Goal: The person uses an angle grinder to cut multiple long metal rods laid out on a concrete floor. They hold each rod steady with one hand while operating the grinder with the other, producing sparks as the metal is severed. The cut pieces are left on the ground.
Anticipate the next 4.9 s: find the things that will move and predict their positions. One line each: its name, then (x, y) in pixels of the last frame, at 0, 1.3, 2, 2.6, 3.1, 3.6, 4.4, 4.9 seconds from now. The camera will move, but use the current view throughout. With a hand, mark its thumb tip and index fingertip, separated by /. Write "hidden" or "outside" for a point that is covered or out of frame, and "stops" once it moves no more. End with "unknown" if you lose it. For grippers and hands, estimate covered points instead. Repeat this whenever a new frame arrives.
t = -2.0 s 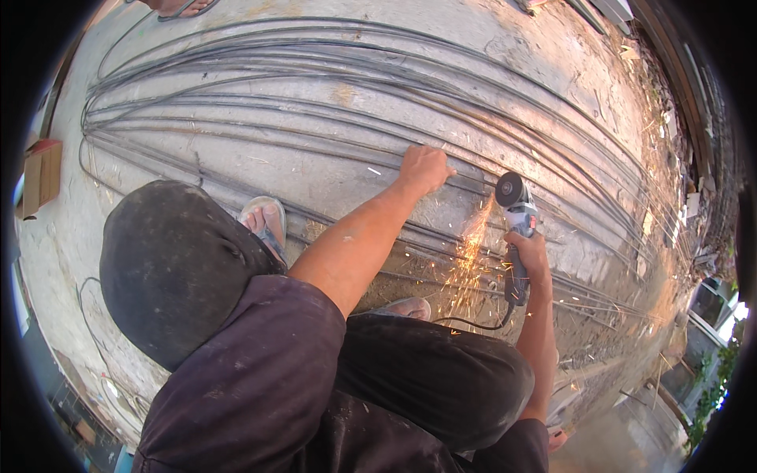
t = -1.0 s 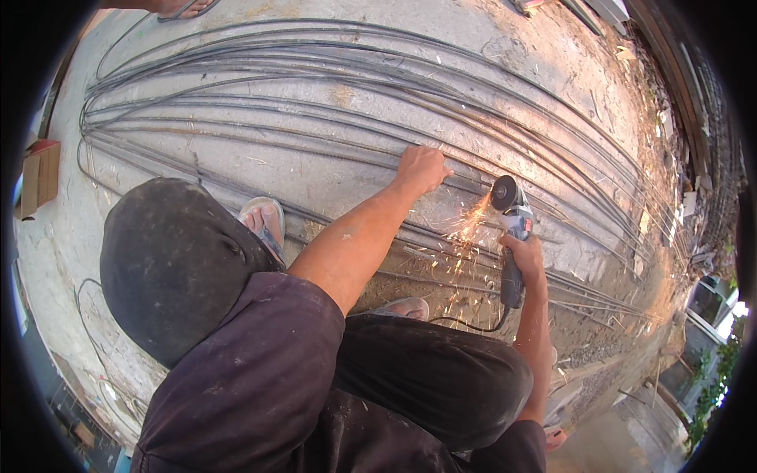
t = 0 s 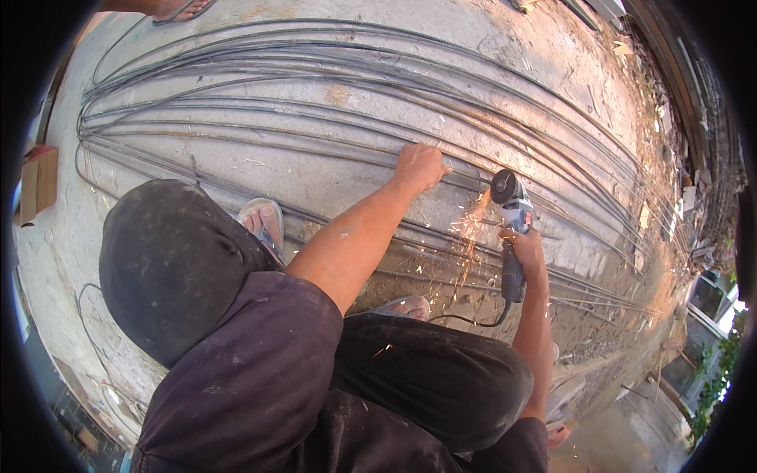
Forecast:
angle grinder: (515, 221) (513, 224) (550, 273) (610, 317) (539, 270) (520, 226) (538, 252) (554, 254)
long bent metal rod: (272, 132) (280, 136) (294, 165) stops
long bent metal rod: (283, 109) (283, 109) (283, 109) (283, 109) (283, 109) (310, 128) (314, 137) (314, 137)
left hand: (450, 171)/(430, 171) (448, 171)/(429, 169) (451, 162)/(436, 158) (447, 158)/(447, 157) (441, 154)/(441, 154) (447, 165)/(431, 158) (462, 165)/(436, 159) (507, 183)/(497, 167)
right hand: (505, 233)/(508, 236) (501, 233)/(505, 234) (538, 278)/(536, 280) (595, 324)/(591, 329) (524, 281)/(526, 282) (508, 237)/(511, 234) (525, 257)/(529, 257) (543, 259)/(544, 260)

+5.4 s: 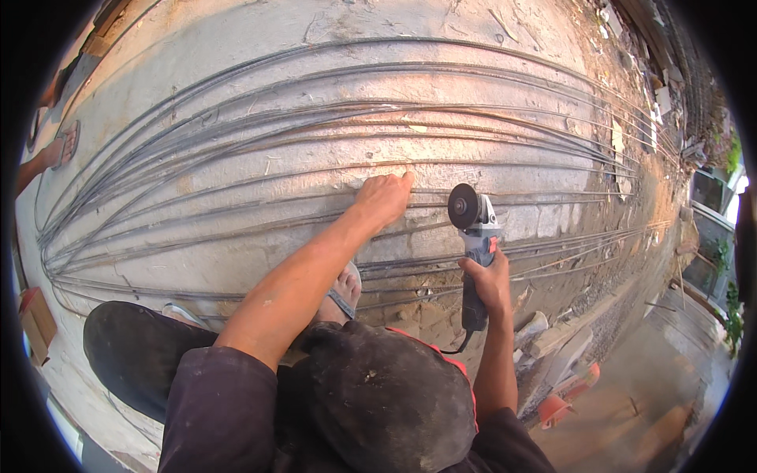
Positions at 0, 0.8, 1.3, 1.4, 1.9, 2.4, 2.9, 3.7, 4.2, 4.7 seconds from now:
angle grinder: (478, 244) (476, 233) (476, 224) (476, 223) (479, 230) (478, 222) (478, 231) (478, 234) (478, 223) (477, 228)
left hand: (412, 196)/(401, 189) (424, 195)/(406, 197) (425, 190)/(405, 194) (425, 191)/(405, 196) (428, 193)/(406, 198) (429, 193)/(407, 199) (427, 190)/(409, 192) (430, 185)/(410, 183) stops
right hand: (464, 261)/(472, 250) (463, 250)/(470, 242) (464, 235)/(470, 236) (464, 236)/(469, 234) (467, 244)/(473, 244) (468, 237)/(473, 237) (468, 244)/(473, 244) (467, 248)/(473, 246) (467, 237)/(472, 236) (466, 242)/(470, 240)

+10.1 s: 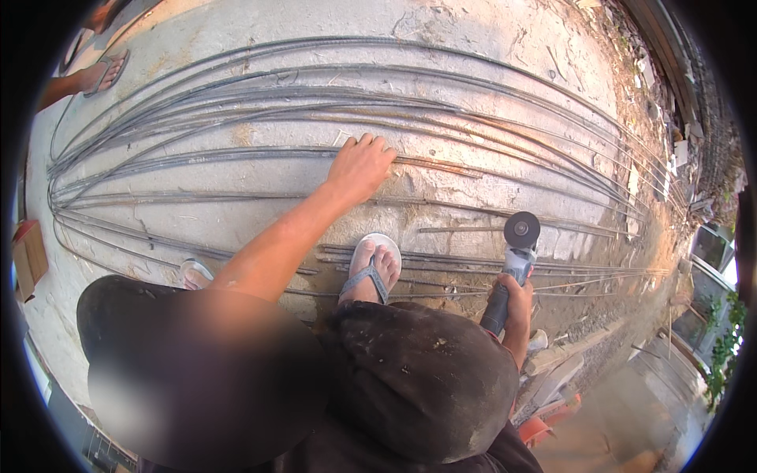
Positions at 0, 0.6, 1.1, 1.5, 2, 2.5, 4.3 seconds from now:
angle grinder: (516, 267) (498, 269) (498, 257) (508, 255) (494, 250) (481, 244) (491, 219)
long bent metal rod: (240, 153) (234, 152) (233, 164) (189, 176) (242, 172) (239, 176) (219, 177)
left hand: (386, 172)/(384, 160) (367, 180)/(365, 160) (367, 175)/(366, 162) (377, 179)/(376, 174) (412, 190)/(403, 187) (410, 188)/(397, 187) (424, 191)/(412, 188)
right hand: (503, 274)/(503, 276) (482, 280)/(483, 280) (484, 271)/(485, 270) (493, 276)/(491, 281) (479, 265)/(484, 259) (468, 259)/(476, 252) (478, 240)/(481, 241)

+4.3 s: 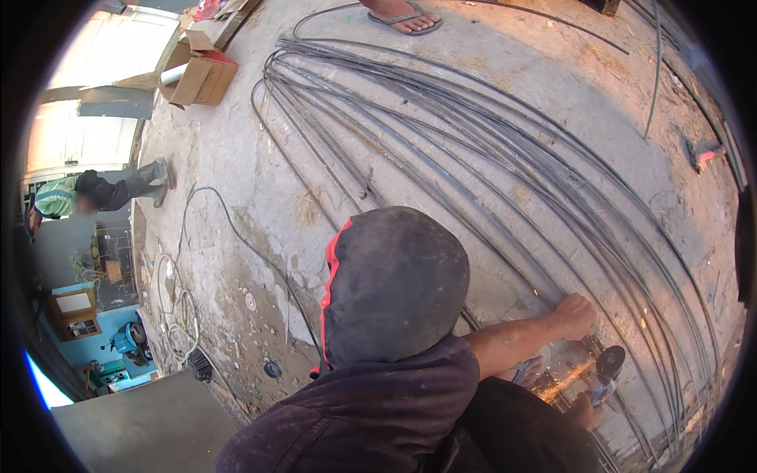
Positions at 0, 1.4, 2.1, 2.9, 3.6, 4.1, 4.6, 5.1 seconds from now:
long bent metal rod: (453, 195) (472, 205) (485, 214) stops

